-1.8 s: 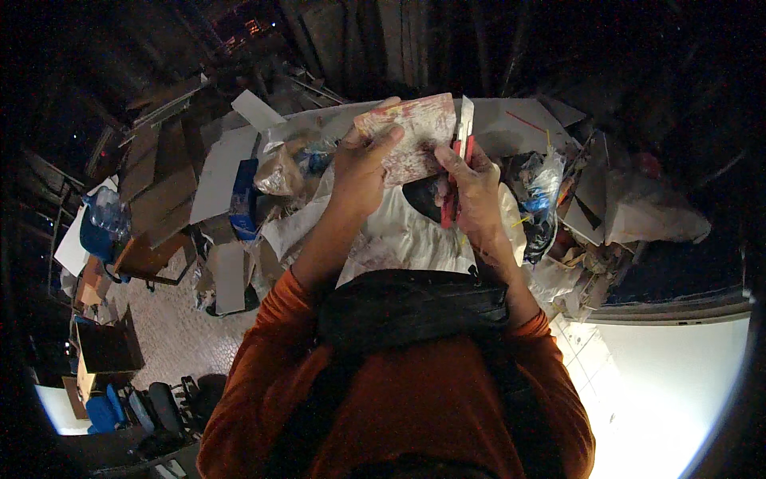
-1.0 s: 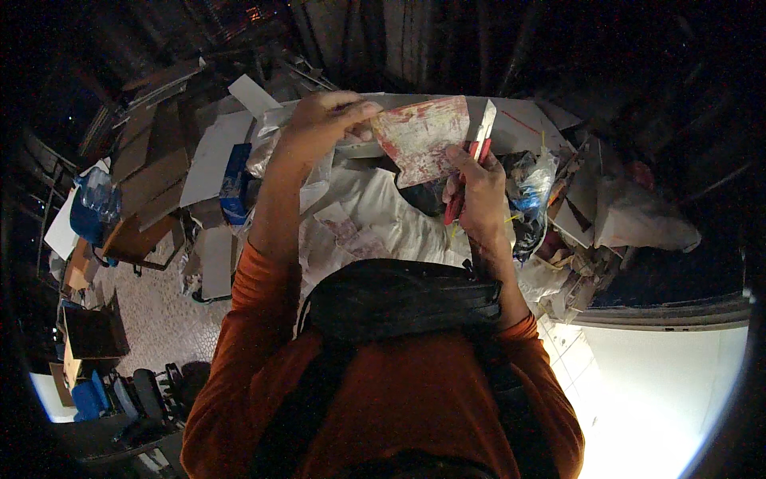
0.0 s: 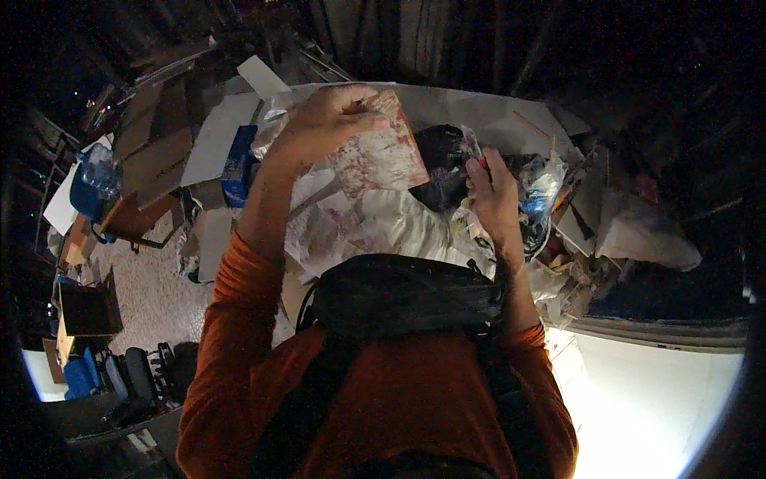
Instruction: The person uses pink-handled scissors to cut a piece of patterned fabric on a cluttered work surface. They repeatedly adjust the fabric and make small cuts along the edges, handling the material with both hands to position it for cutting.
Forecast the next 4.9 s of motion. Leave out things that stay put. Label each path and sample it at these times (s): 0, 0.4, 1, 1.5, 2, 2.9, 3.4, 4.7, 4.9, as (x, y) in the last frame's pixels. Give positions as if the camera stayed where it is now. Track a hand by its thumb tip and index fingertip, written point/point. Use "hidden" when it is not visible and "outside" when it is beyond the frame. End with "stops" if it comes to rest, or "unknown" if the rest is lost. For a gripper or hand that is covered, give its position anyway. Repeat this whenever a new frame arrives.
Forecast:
red and white patterned sheet: (381, 150) (371, 214) (379, 232) (381, 237) (380, 236) (381, 223) (379, 241) (392, 231) (391, 231)
red utility knife: (481, 162) (462, 174) (465, 214) (490, 166) (470, 204) (471, 209) (447, 243) (439, 228) (436, 227)
left hand: (384, 120)/(377, 108) (392, 180)/(386, 170) (398, 200)/(391, 190) (403, 207)/(394, 196) (411, 188)/(395, 191) (400, 169)/(396, 169) (394, 229)/(389, 226) (397, 238)/(401, 208) (397, 238)/(400, 207)
right hand: (469, 162)/(471, 155) (450, 174)/(452, 162) (445, 208)/(445, 199) (478, 171)/(480, 163) (456, 212)/(444, 201) (459, 209)/(458, 199) (435, 244)/(436, 242) (424, 225)/(421, 220) (419, 223)/(418, 220)

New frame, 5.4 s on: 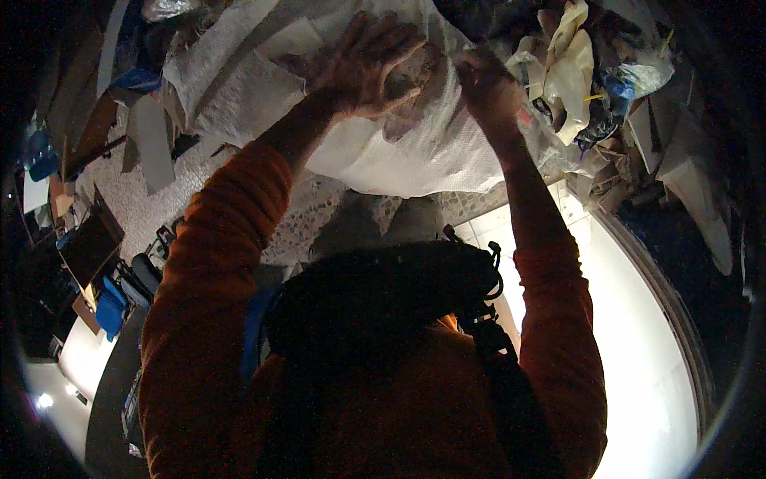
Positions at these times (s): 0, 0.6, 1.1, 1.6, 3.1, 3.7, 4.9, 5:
red utility knife: (487, 81) (480, 83) (467, 96) (467, 107) (475, 89) (458, 115) (480, 87) (463, 112)
left hand: (414, 88)/(422, 38) (413, 89)/(423, 38) (412, 88)/(422, 38) (397, 63)/(417, 40) stops
right hand: (454, 67)/(453, 60) (452, 65)/(450, 61) (448, 76)/(449, 69) (442, 88)/(443, 86) (443, 89)/(435, 79) (432, 104)/(427, 94) (449, 85)/(442, 77) (445, 94)/(436, 88)

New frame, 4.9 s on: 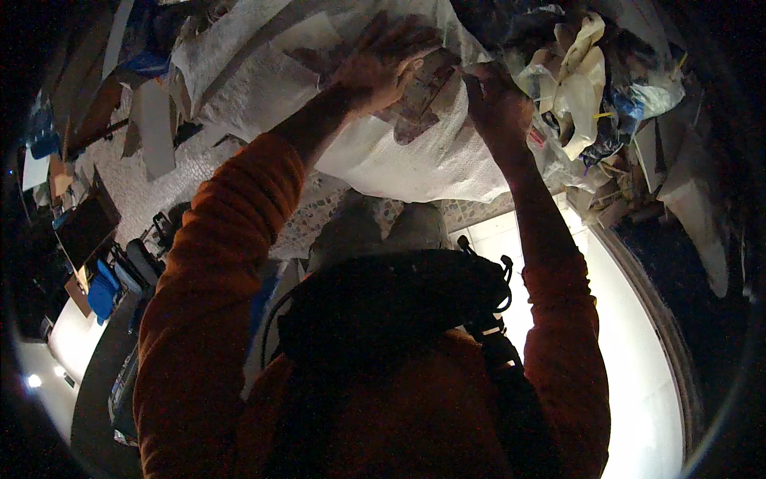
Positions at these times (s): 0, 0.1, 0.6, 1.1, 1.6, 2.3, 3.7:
red utility knife: (496, 98) (476, 122) (478, 113) (496, 87) (493, 94) (484, 100) (478, 109)
right hand: (464, 93)/(458, 84) (459, 102)/(451, 95) (453, 104)/(447, 98) (472, 88)/(462, 73) (471, 88)/(462, 81) (462, 91)/(463, 85) (456, 95)/(456, 89)

